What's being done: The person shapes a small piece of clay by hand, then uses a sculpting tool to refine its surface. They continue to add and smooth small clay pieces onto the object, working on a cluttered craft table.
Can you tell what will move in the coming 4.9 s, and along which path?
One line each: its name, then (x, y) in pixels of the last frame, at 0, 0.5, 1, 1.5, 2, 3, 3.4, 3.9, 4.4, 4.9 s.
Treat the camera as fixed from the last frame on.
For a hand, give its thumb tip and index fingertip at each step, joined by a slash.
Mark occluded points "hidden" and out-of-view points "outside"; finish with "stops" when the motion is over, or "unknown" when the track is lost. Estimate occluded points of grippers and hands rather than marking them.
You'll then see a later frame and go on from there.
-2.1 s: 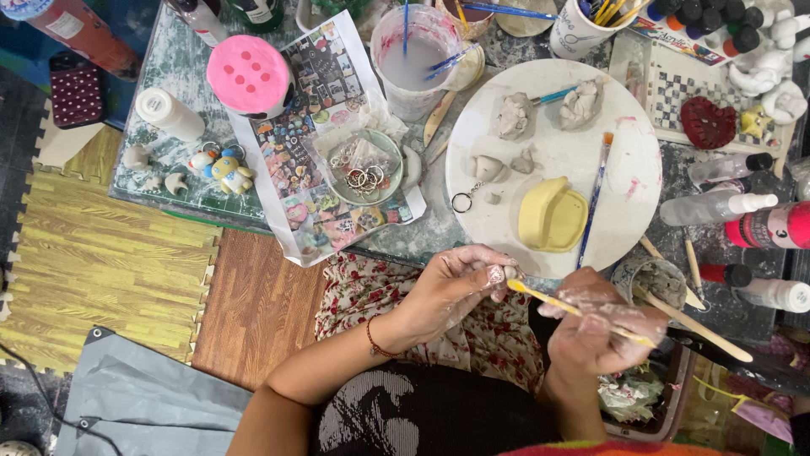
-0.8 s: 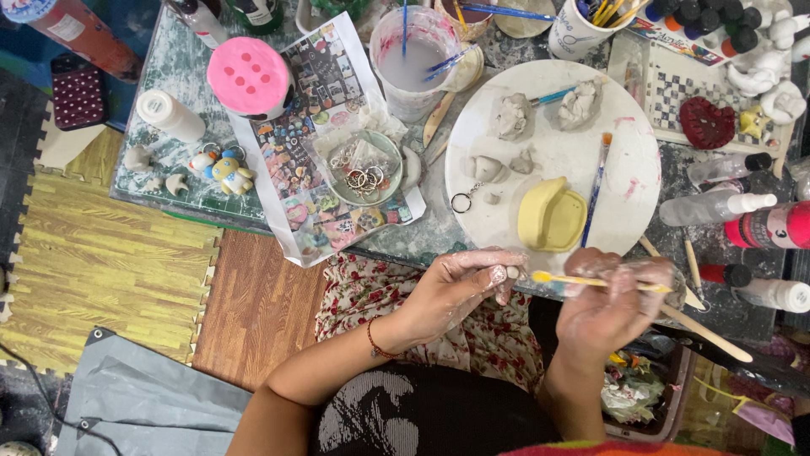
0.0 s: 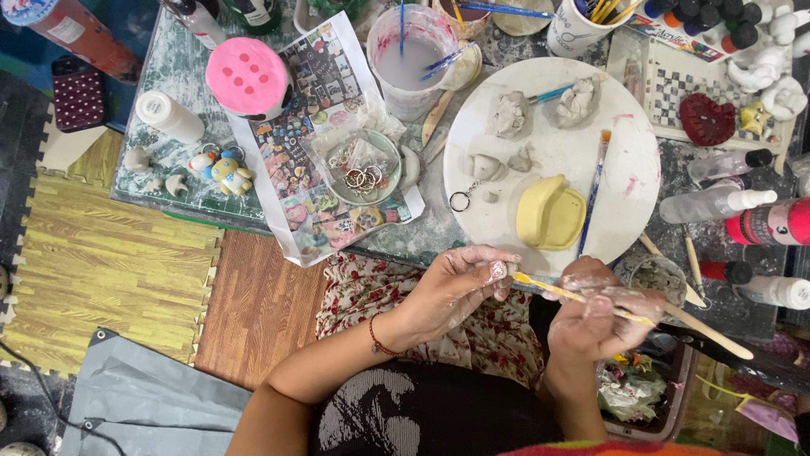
yellow sculpting tool: (583, 299) (586, 302) (583, 287) (656, 246) (595, 204) stops
small gray clay piece: (510, 269) (510, 268) (508, 266) (502, 258) (492, 263) (469, 236) (485, 253) (485, 259) (426, 280) (444, 265)
left hand: (494, 271)/(514, 261) (494, 270)/(516, 260) (493, 267)/(516, 260) (490, 265)/(509, 248) (481, 266)/(496, 255) (459, 240)/(480, 241) (477, 257)/(490, 248) (475, 258)/(494, 253) (401, 188)/(473, 167) (396, 190)/(467, 169)
right hand: (605, 298)/(615, 297) (606, 297)/(622, 297) (596, 278)/(605, 286) (665, 254)/(669, 243) (584, 231)/(590, 208) (505, 266)/(510, 259) (482, 264)/(499, 249) (478, 268)/(493, 249) (437, 301)/(442, 266) (459, 311)/(457, 262)

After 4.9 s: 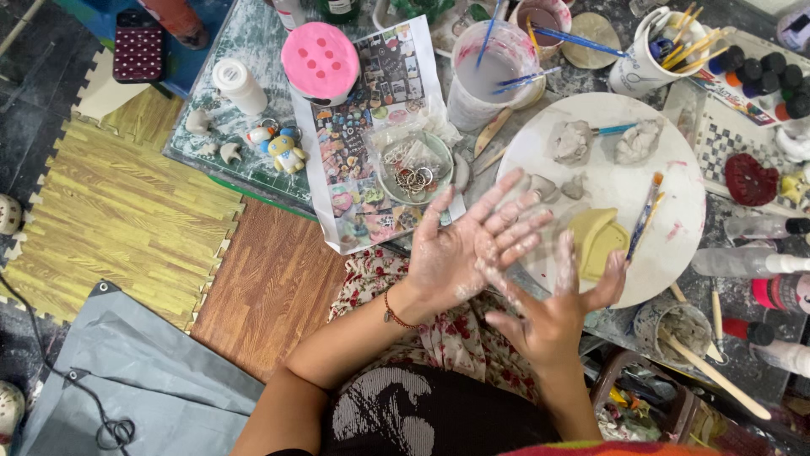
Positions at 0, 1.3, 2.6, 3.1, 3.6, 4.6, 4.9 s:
small gray clay piece: (481, 267) hidden hidden (515, 271) (510, 269) (499, 267) (493, 261)
left hand: (448, 186)/(519, 178) (455, 186)/(521, 174) (460, 206)/(529, 193) (505, 280)/(519, 268) (501, 278)/(514, 273) (489, 273)/(501, 264) (484, 268)/(499, 256)
right hand: (488, 315)/(492, 266) (461, 312)/(477, 240) (482, 272)/(492, 264) (511, 271)/(526, 266) (508, 273)/(525, 271) (497, 271)/(512, 265) (497, 269)/(511, 261)

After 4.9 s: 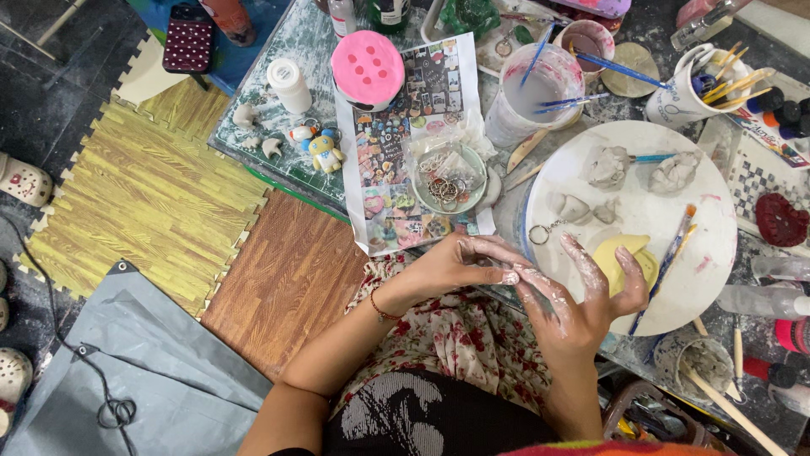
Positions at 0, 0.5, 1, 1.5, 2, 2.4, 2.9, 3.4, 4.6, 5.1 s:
yellow sculpting tool: (673, 260) (673, 260) (673, 260) (673, 260) (673, 260) (673, 260) (665, 260) (709, 285) (603, 315) (590, 307)
small gray clay piece: (514, 272) (511, 275) (514, 268) (521, 268) (525, 267) (525, 283) (544, 304) stops
left hand: (505, 279)/(520, 269) (500, 269)/(517, 269) (503, 270)/(515, 269) (510, 274)/(528, 267) (519, 277)/(533, 261) (519, 295)/(532, 275) (534, 317)/(550, 297) (536, 322)/(556, 301) (537, 311)/(561, 271) (533, 309)/(531, 265)
right hand: (517, 281)/(533, 274) (505, 281)/(526, 275) (510, 273)/(529, 267) (519, 279)/(537, 276) (628, 287)/(624, 290) (668, 288)/(682, 300) (643, 272)/(655, 280) (679, 302)/(691, 303) (552, 320)/(572, 315) (541, 315)/(561, 305)

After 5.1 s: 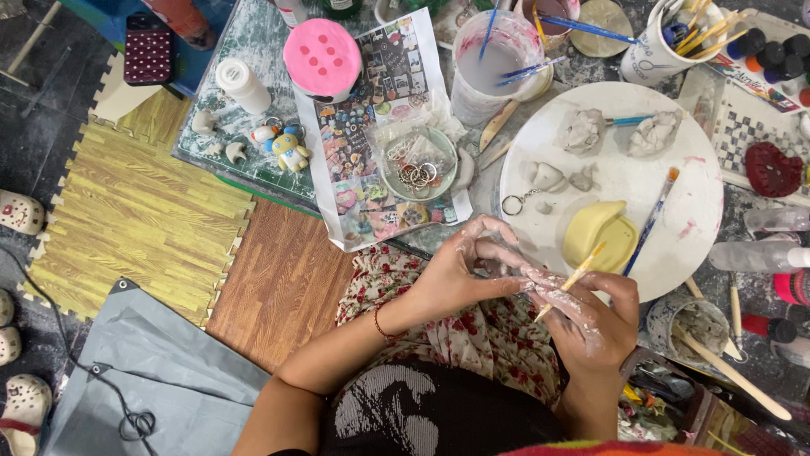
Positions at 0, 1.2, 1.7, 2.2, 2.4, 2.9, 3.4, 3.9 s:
yellow sculpting tool: (570, 282) (587, 285) (573, 287) (556, 286) (552, 285) (568, 278) (566, 286) (575, 292)
small gray clay piece: (532, 282) (535, 289) (527, 298) (518, 295) (516, 290) (530, 287) (529, 291) (530, 301)
left hand: (521, 287)/(515, 242) (516, 287)/(535, 226) (515, 297)/(539, 237) (509, 294)/(529, 243) (508, 293)/(523, 241) (518, 294)/(526, 278) (521, 298)/(532, 283) (516, 301)/(537, 295)
right hand: (530, 292)/(547, 281) (525, 292)/(560, 292) (517, 302)/(551, 293) (512, 306)/(532, 289) (515, 304)/(529, 286) (526, 300)/(546, 283) (528, 303)/(544, 284) (520, 310)/(548, 293)

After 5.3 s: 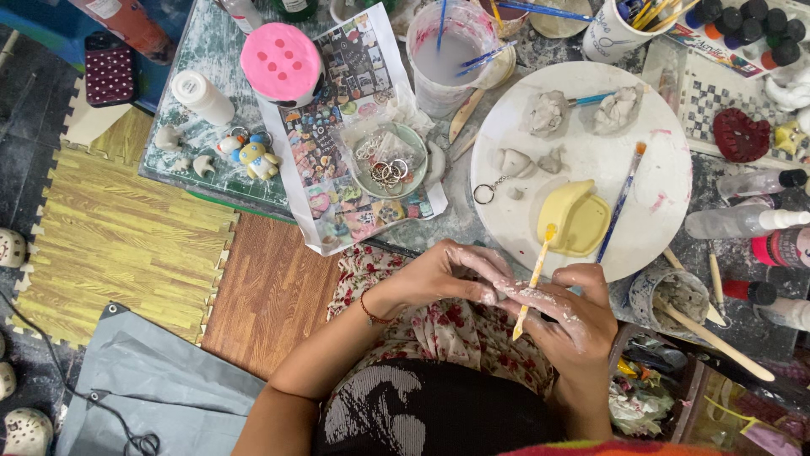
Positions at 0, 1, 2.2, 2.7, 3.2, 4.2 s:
yellow sculpting tool: (533, 282) (532, 270) (587, 308) (582, 306) (568, 315) (559, 312)
small gray clay piece: (500, 294) (502, 273) (500, 273) (503, 285) (496, 289) (494, 291)
left hand: (489, 300)/(505, 287) (495, 278)/(507, 267) (492, 283)/(508, 267) (492, 295)/(507, 274) (494, 293)/(497, 280) (491, 300)/(498, 284)
right hand: (502, 304)/(519, 283) (514, 292)/(517, 273) (611, 316)/(599, 306) (599, 315)/(595, 307) (583, 320)/(590, 309) (572, 316)/(580, 314)

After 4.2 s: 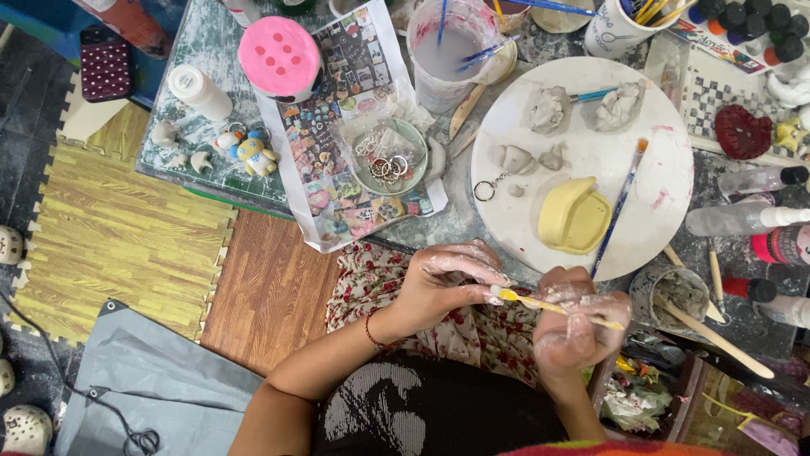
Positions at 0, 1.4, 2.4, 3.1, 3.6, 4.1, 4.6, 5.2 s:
yellow sculpting tool: (561, 310) (567, 304) (663, 265) (644, 209) stops
small gray clay piece: (495, 290) (495, 283) (484, 226) (498, 187) (500, 205) (492, 188) (498, 189) (499, 188)
left hand: (492, 299)/(499, 283) (492, 289)/(498, 276) (481, 236)/(488, 217) (493, 203)/(492, 183) (500, 226)/(499, 202) (486, 202)/(486, 178) stops
right hand: (574, 315)/(582, 313) (577, 298)/(585, 300) (671, 265)/(688, 270) (653, 207)/(655, 202) (575, 156)/(583, 145) (565, 160)/(574, 155) (510, 215)/(530, 196) (517, 212)/(531, 196)

